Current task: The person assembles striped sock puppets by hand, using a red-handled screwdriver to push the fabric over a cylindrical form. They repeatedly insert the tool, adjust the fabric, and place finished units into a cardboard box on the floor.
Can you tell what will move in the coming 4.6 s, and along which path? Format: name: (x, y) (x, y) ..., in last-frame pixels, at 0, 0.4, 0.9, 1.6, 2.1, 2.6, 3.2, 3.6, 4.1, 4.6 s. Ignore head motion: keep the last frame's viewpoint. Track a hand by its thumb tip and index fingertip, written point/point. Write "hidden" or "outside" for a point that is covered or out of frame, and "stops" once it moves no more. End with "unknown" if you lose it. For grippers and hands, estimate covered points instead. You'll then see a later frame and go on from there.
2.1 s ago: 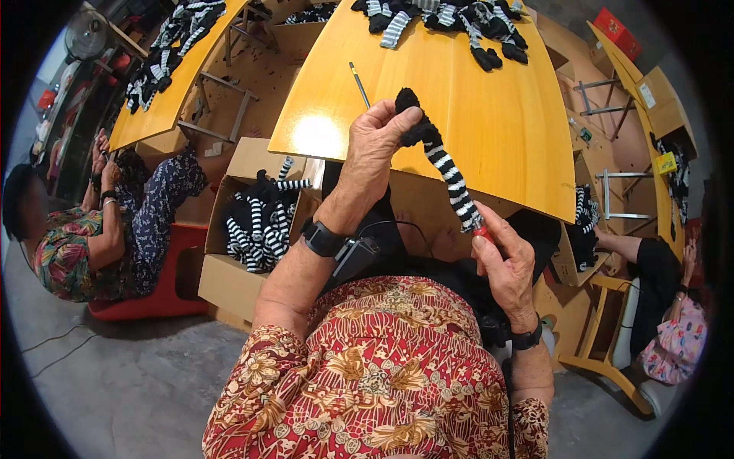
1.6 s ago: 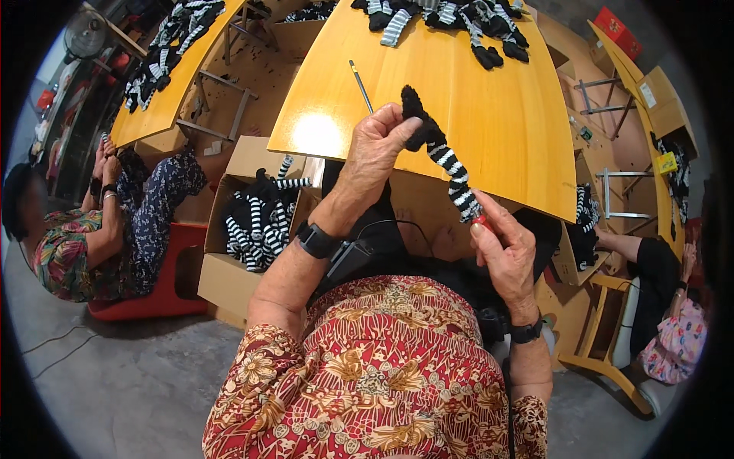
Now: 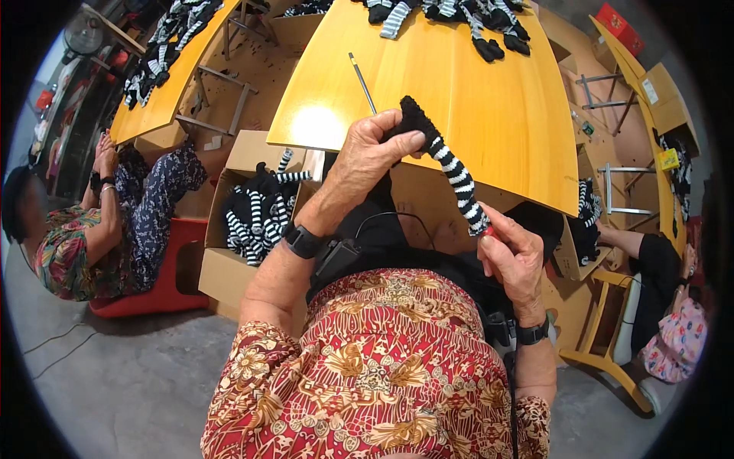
red-handled screwdriver: (489, 232) (492, 230) (474, 222) (477, 212) (480, 235) (470, 222) (478, 189) (468, 178) (469, 178) (474, 174)
black-and-white striped sock: (446, 161) (452, 153) (437, 151) (449, 152) (426, 162) (397, 152) (247, 192) hidden hidden hidden
left hand: (424, 137)/(427, 130) (388, 114)/(399, 110) (399, 118)/(398, 103) (429, 127)/(427, 122) (397, 95)/(411, 103) (357, 109)/(359, 99) (219, 201)/(217, 197) (288, 192)/(273, 174) (282, 221)/(271, 200) (266, 245)/(262, 218)
right hand: (487, 240)/(483, 207) (490, 238)/(493, 201) (472, 235)/(475, 200) (474, 220)/(478, 188) (480, 244)/(482, 208) (483, 245)/(481, 215) (510, 234)/(506, 204) (504, 223)/(497, 195) (501, 221)/(497, 194) (504, 215)/(499, 187)

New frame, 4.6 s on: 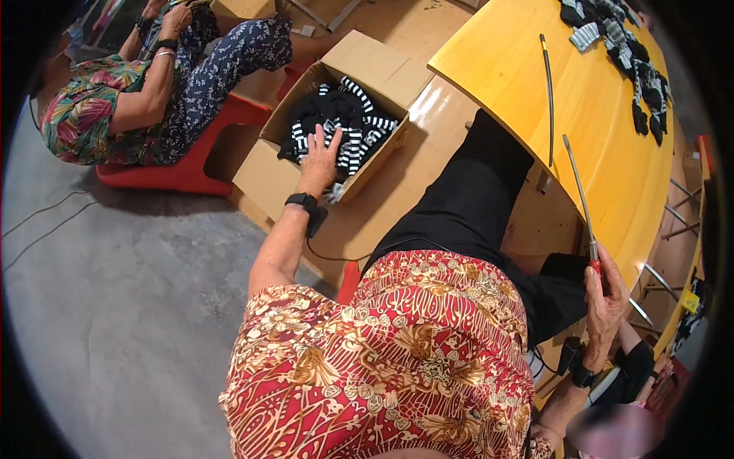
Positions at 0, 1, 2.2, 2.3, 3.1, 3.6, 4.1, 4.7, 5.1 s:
red-handled screwdriver: (588, 221) (626, 210) (630, 121) (630, 150) (667, 250) (616, 244) (649, 237) (642, 186) (628, 203)
inside-out grey striped sock: (587, 34) (587, 34) (598, 60) (597, 81) (578, 160) (582, 216) (607, 210) (581, 175) (562, 156)
left hand: (330, 160)/(339, 130) (362, 157)/(352, 125) (406, 111)/(410, 91) (442, 111)/(451, 84) (554, 186)/(580, 188) (609, 202)/(607, 202) (610, 210)/(602, 179) (579, 199)/(579, 195) (568, 187)/(571, 178)
right hand: (591, 273)/(599, 247) (625, 260)/(633, 237) (641, 151)/(640, 137) (644, 185)/(643, 169) (636, 264)/(643, 248) (569, 281)/(582, 259) (603, 246)/(613, 244) (616, 199)/(620, 187) (599, 218)/(601, 211)

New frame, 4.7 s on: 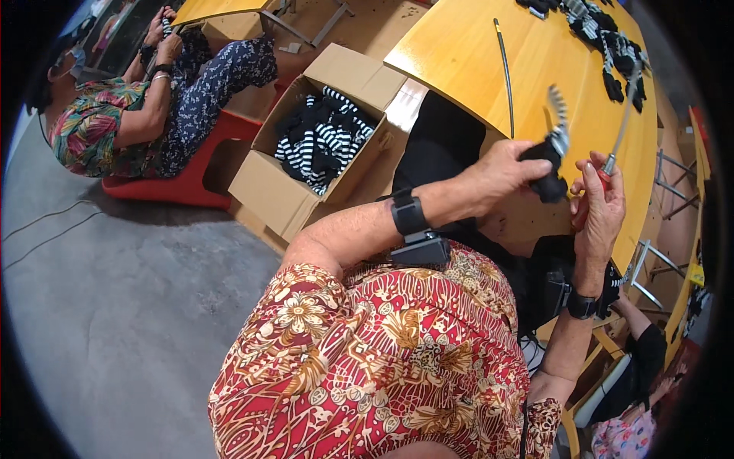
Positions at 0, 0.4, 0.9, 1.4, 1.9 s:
red-handled screwdriver: (617, 143) (606, 165) (589, 139) (608, 145) (578, 126)
inside-out grey striped sock: (554, 147) (540, 133) (549, 185) (566, 177) (533, 131)
left hand: (551, 167)/(553, 166) (537, 156)/(541, 150) (530, 209)/(528, 195) (554, 184)/(558, 166) (529, 146)/(535, 144)
right hand: (590, 161)/(595, 150) (578, 185)/(580, 179) (573, 181)/(575, 161) (579, 178)/(580, 166) (577, 158)/(585, 139)

